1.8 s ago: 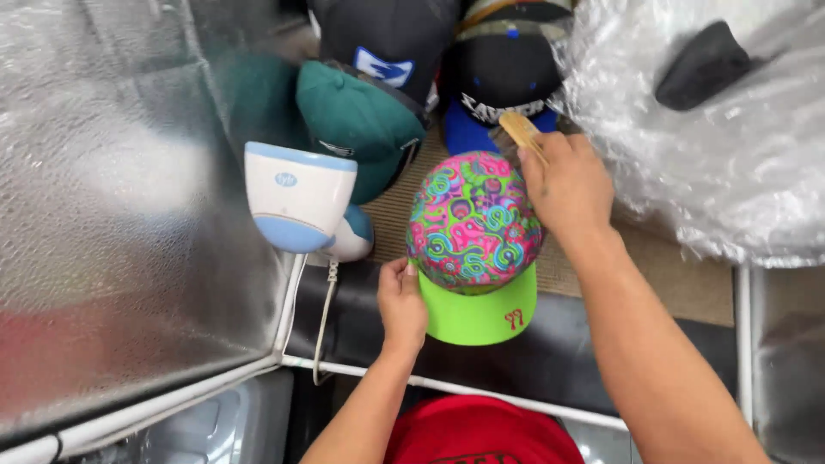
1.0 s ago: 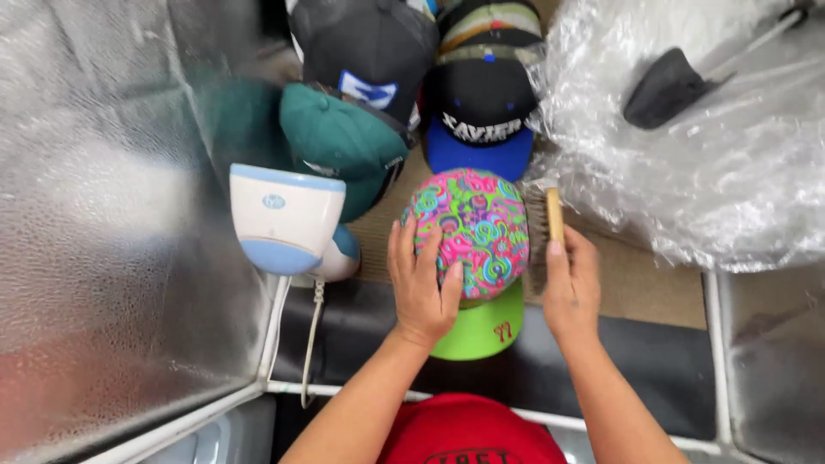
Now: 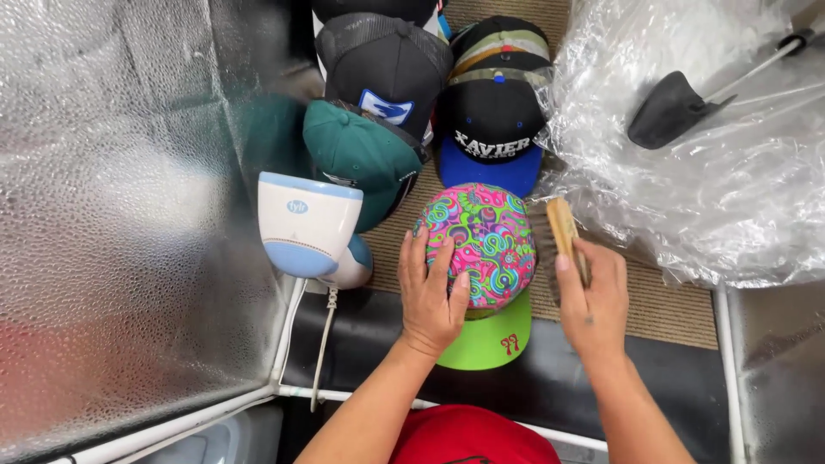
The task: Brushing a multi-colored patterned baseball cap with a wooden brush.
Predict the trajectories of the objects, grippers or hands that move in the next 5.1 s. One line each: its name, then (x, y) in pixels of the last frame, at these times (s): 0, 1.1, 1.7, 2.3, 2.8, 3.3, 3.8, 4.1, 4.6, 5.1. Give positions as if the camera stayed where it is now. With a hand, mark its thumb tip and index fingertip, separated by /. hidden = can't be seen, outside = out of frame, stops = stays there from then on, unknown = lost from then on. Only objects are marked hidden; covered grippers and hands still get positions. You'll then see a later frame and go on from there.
wooden brush: (563, 236) (473, 179) (489, 256) (547, 215) (536, 234) (559, 256) (477, 289) (462, 273) (502, 208) (550, 246)
left hand: (465, 276)/(450, 239) (466, 275)/(447, 243) (458, 202)/(446, 187) (474, 202)/(468, 180) (475, 199)/(468, 179) (475, 201)/(468, 181) (460, 197)/(460, 180) stops
right hand: (565, 256)/(580, 240) (487, 194)/(485, 184) (501, 294)/(507, 260) (535, 250)/(543, 223) (532, 270)/(547, 239) (563, 273)/(569, 259) (486, 324)/(484, 291) (473, 305)/(464, 277) (512, 240)/(518, 219) (551, 260)/(558, 248)

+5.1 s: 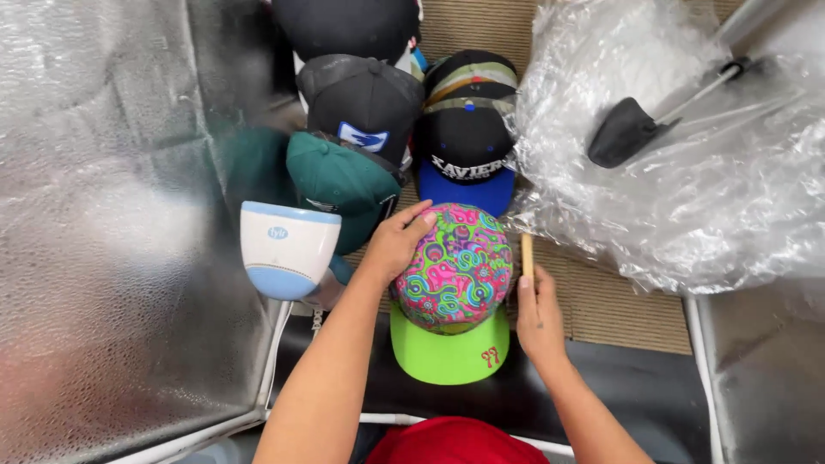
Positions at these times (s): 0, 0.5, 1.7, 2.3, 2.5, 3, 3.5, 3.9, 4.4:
wooden brush: (526, 262) (526, 266) (440, 241) (460, 236) (513, 225) (534, 256) (522, 225) (473, 247) (416, 198)
left hand: (441, 217)/(435, 203) (427, 214)/(413, 199) (467, 305)/(442, 276) (465, 303)/(441, 279) (465, 303)/(442, 280) (465, 304)/(443, 280) (471, 303)/(432, 272) (473, 270)/(471, 242) (413, 201)/(414, 219)
right hand: (526, 275)/(534, 263) (530, 302)/(545, 268) (452, 271)/(451, 241) (475, 267)/(472, 230) (523, 240)/(520, 232) (540, 280)/(544, 256) (532, 241)/(545, 245) (479, 272)/(523, 226) (482, 297)/(523, 249)

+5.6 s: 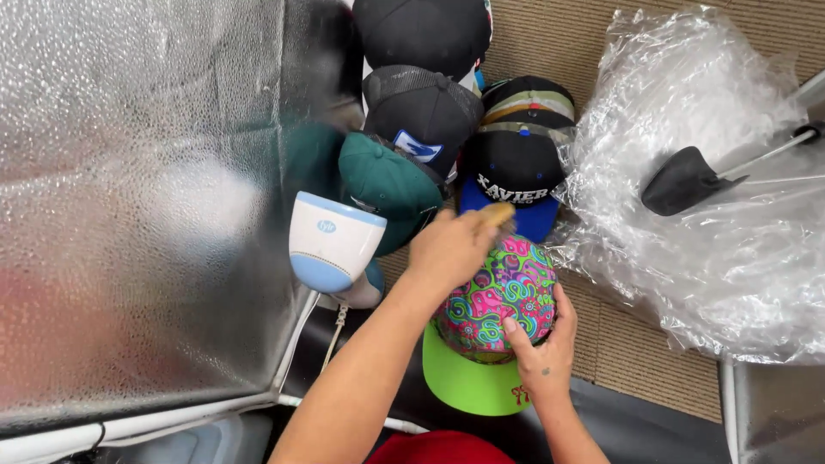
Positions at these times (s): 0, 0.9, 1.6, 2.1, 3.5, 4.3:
wooden brush: (490, 220) (415, 281) (505, 306) (476, 318) (440, 269) (489, 379)
left hand: (491, 227)/(481, 217) (422, 303)/(404, 279) (503, 338)/(496, 310) (477, 357)/(464, 314) (446, 295)/(430, 264) (476, 385)/(497, 382)
right hand: (511, 323)/(560, 289) (537, 312)/(564, 292) (500, 203)/(484, 224) (479, 226)/(476, 229) (495, 222)/(492, 227) (495, 222)/(492, 227)

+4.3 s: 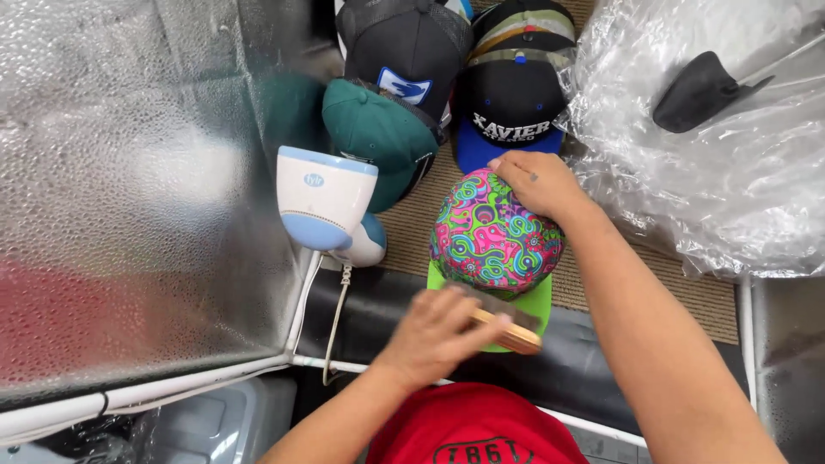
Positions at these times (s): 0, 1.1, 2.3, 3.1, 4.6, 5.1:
wooden brush: (498, 324) (457, 269) (590, 235) (514, 249) (585, 287) (586, 280)
left hand: (484, 330)/(506, 325) (477, 291)/(452, 236) (478, 180)/(484, 164) stops
right hand: (493, 163)/(491, 170) (467, 315)/(482, 276) (583, 261)/(608, 229) (514, 283)/(524, 253) (588, 302)/(608, 279) (594, 296)/(605, 276)

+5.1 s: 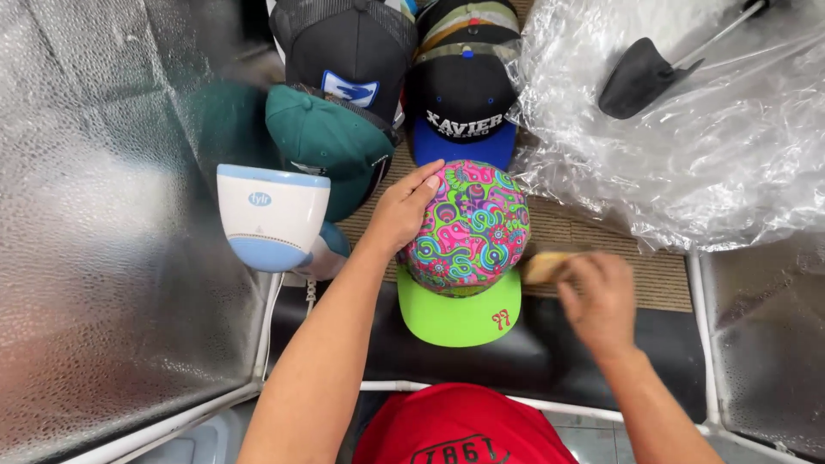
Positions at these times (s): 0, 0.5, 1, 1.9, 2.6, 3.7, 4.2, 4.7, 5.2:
wooden brush: (552, 268) (498, 285) (540, 226) (519, 210) (403, 318) (439, 335) (519, 295) (404, 299) (555, 295)
left hand: (435, 180)/(440, 163) (437, 181)/(440, 164) (436, 181)/(441, 162) (433, 179)/(438, 160) (436, 177)/(443, 158) (439, 179)/(445, 160) (383, 200)/(384, 185) (425, 330)/(428, 320) (432, 324)/(427, 314)
right hand: (561, 282)/(570, 263) (507, 303)/(511, 279) (527, 254)/(560, 221) (509, 242)/(542, 197) (410, 347)/(407, 317) (454, 349)/(448, 327) (522, 326)/(538, 280) (409, 327)/(410, 294) (557, 323)/(568, 301)

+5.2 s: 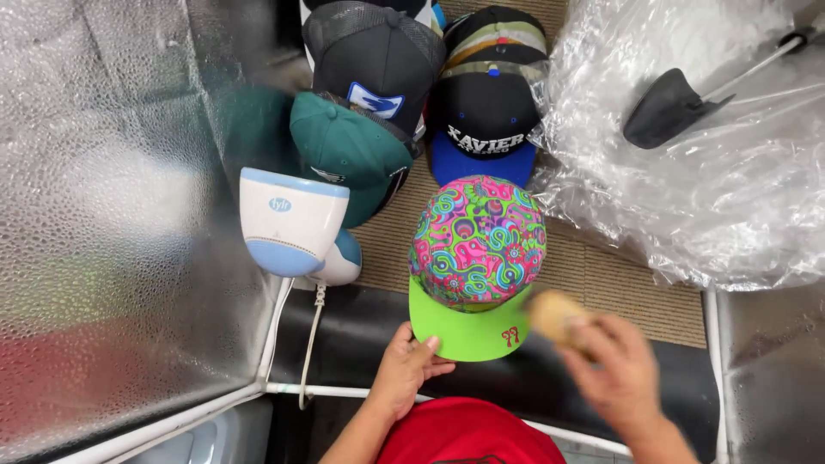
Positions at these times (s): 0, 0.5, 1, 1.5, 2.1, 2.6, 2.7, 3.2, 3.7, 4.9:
wooden brush: (563, 321) (453, 247) (529, 229) (519, 184) (486, 187) (441, 278) (466, 219) (535, 257) (539, 250) (455, 240)
left hand: (436, 339)/(432, 327) (433, 344)/(431, 331) (432, 344)/(429, 333) (428, 350)/(425, 339) (420, 359)/(419, 346) (421, 357)/(419, 347) (421, 355)/(419, 343) (422, 356)/(420, 343) (421, 354)/(419, 340) (451, 326)/(430, 293)
right hand: (563, 349)/(576, 328) (461, 280)/(463, 243) (534, 268)/(548, 235) (529, 190)/(530, 190) (503, 197)/(502, 183) (453, 310)/(449, 280) (481, 243)/(488, 228) (542, 288)/(557, 256) (550, 263)/(538, 269) (473, 265)/(477, 234)

